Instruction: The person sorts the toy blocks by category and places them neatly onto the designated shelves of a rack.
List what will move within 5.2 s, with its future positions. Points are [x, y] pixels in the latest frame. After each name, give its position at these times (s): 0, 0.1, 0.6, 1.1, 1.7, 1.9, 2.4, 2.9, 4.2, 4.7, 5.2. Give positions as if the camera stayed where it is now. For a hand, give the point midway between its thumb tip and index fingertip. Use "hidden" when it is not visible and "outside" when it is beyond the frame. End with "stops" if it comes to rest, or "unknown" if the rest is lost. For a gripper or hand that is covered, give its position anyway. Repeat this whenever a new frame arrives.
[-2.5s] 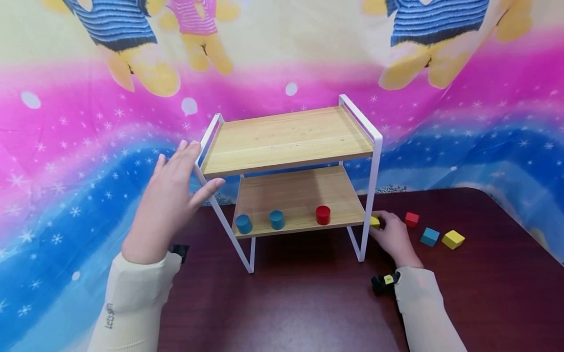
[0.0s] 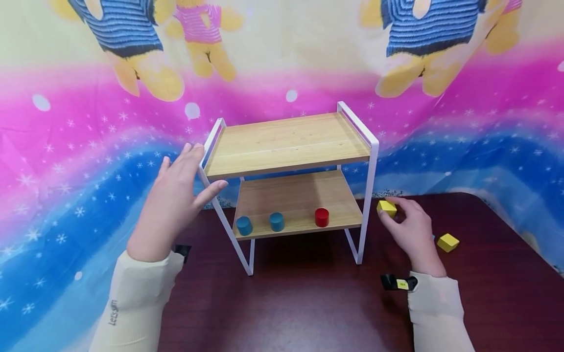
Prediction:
yellow cube block: [387, 209] [388, 208] [389, 206] [392, 204] [390, 204] [389, 204] [386, 205] [385, 206] [348, 212] [338, 205] [331, 198]
right hand: [388, 205] [389, 203] [390, 200] [392, 199] [390, 199] [390, 199] [387, 202] [386, 203] [348, 211] [337, 204] [328, 198]

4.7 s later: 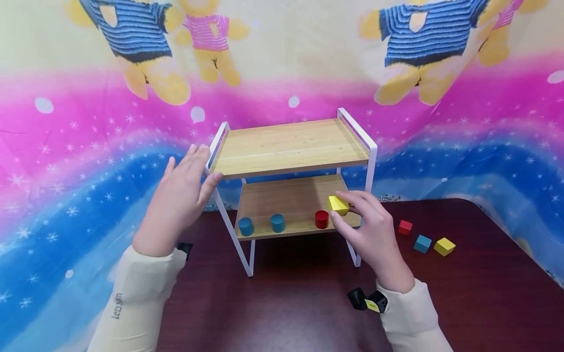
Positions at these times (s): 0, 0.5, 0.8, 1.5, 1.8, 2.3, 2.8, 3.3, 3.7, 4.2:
yellow cube block: [338, 205] [332, 198] [328, 192] [324, 176] [319, 166] [306, 157] [291, 154] [280, 151] [263, 142] [241, 143]
right hand: [337, 205] [329, 198] [327, 192] [323, 175] [316, 165] [303, 156] [287, 152] [274, 149] [258, 139] [236, 139]

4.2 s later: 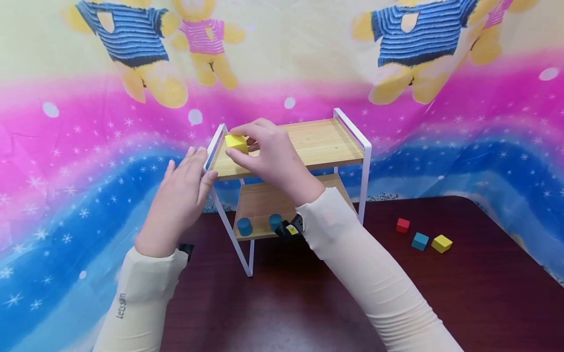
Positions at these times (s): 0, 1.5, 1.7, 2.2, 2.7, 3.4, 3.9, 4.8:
yellow cube block: [236, 145] [226, 160] stops
right hand: [231, 141] [220, 159] [221, 160] [222, 160] [225, 158] [233, 159] [244, 165] [287, 186]

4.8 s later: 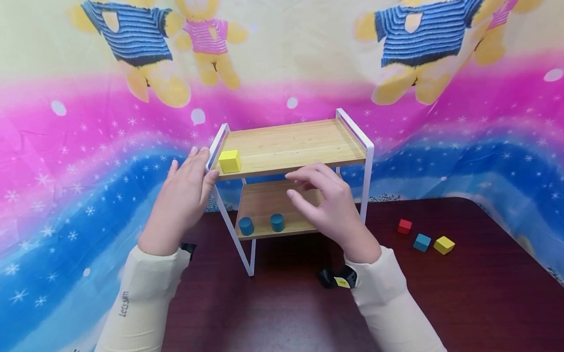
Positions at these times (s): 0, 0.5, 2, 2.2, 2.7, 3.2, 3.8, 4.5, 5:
right hand: [290, 186] [313, 196] [373, 211] [381, 210] [405, 209] [425, 211] [453, 222] [460, 238] [453, 242]

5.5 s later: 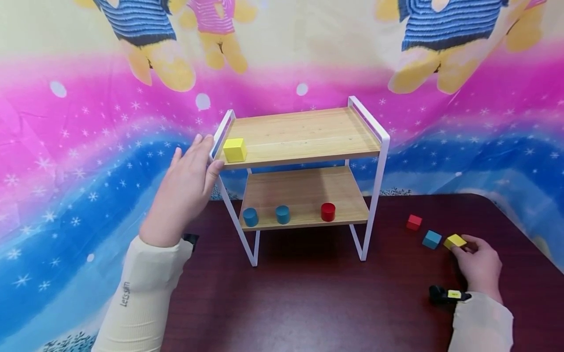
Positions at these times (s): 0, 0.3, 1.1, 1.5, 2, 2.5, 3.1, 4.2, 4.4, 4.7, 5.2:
yellow cube block: [455, 242] [456, 244] [454, 244] [454, 244] [456, 243] [459, 239] [458, 236] [460, 227] [462, 225] stops
right hand: [466, 243] [466, 242] [464, 242] [464, 241] [466, 240] [467, 237] [465, 233] [466, 224] [467, 223] [469, 221] [469, 218]

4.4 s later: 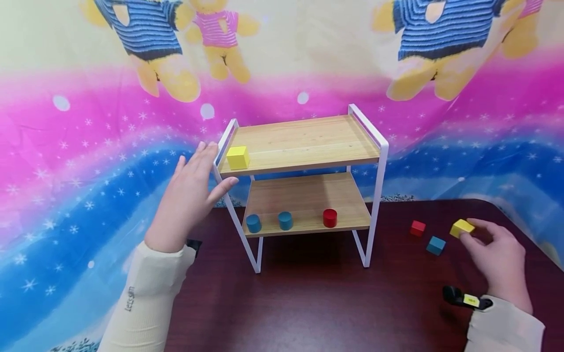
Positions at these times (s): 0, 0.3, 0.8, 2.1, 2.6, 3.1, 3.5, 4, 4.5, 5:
yellow cube block: [462, 229] [464, 228] [462, 225] [456, 215] [449, 212] [439, 210] [437, 208] [428, 205] [410, 205] [393, 206]
right hand: [469, 227] [471, 226] [470, 223] [467, 213] [459, 210] [448, 208] [447, 206] [437, 205] [419, 205] [403, 207]

